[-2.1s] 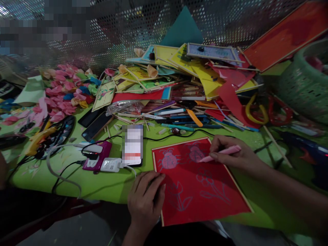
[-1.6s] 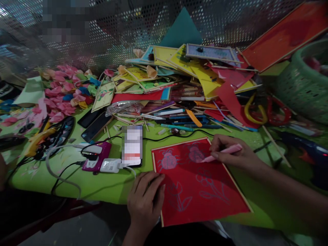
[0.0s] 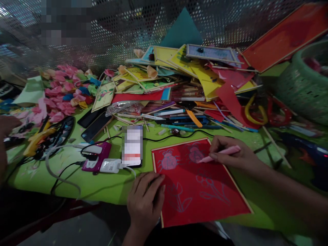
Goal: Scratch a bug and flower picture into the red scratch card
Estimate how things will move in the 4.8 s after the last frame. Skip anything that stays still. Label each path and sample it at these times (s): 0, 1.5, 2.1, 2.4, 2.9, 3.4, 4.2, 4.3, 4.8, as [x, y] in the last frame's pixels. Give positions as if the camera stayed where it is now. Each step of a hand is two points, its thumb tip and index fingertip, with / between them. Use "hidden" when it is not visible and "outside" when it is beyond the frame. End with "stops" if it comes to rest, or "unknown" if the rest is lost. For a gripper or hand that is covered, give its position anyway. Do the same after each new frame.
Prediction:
pink scratch pen: [219, 154] [218, 155] [220, 155] [223, 153] [224, 153] [229, 142] [240, 137] stops
left hand: [159, 184]/[164, 176] [159, 183]/[165, 176] [159, 184]/[164, 177] [159, 183]/[164, 176] [158, 184]/[164, 177] [158, 184]/[164, 176] [157, 151]/[159, 150] stops
right hand: [208, 153]/[216, 157] [207, 154]/[214, 158] [208, 154]/[216, 158] [210, 152]/[217, 155] [211, 152]/[219, 155] [219, 138]/[223, 141] [227, 134]/[226, 134] stops

